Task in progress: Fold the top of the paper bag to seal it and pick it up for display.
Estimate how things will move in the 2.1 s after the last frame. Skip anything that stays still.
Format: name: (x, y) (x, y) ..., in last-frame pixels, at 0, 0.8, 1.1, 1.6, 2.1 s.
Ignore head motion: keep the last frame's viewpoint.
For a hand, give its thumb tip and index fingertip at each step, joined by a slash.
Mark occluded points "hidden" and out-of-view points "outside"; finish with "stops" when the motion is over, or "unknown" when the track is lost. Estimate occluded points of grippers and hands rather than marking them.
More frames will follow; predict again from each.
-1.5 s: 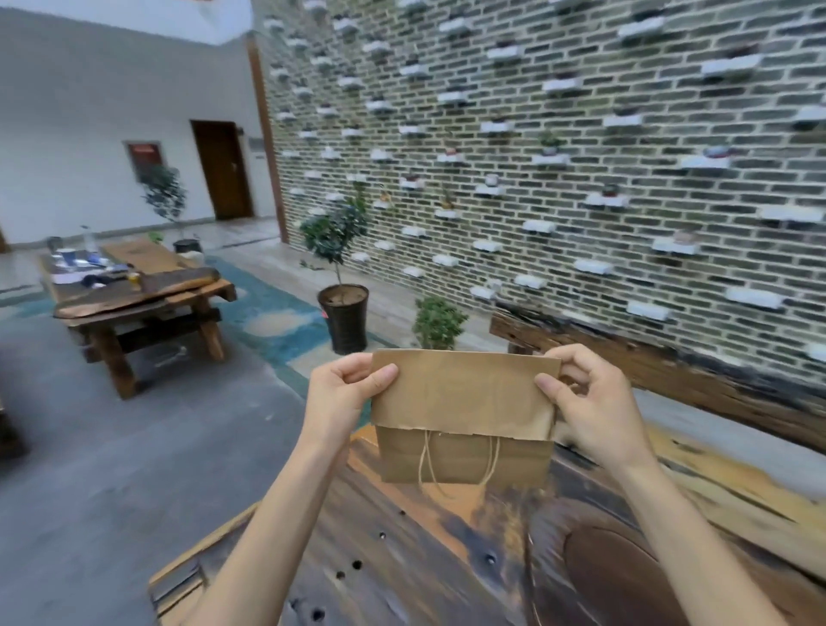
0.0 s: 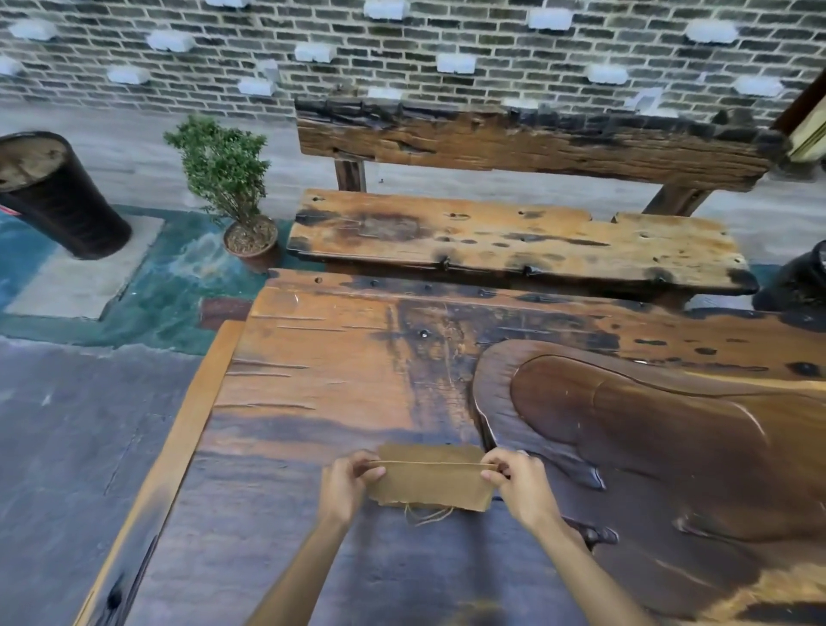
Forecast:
brown paper bag: (434, 478) (435, 477) (435, 479) (433, 484) (433, 501)
left hand: (381, 477)/(384, 471) (410, 460)/(409, 460) (409, 462)/(408, 468) (395, 470)/(394, 473) (381, 457)/(378, 437)
right hand: (485, 478)/(482, 477) (466, 466)/(460, 464) (468, 466)/(477, 468) (487, 468)/(478, 463) (494, 463)/(490, 453)

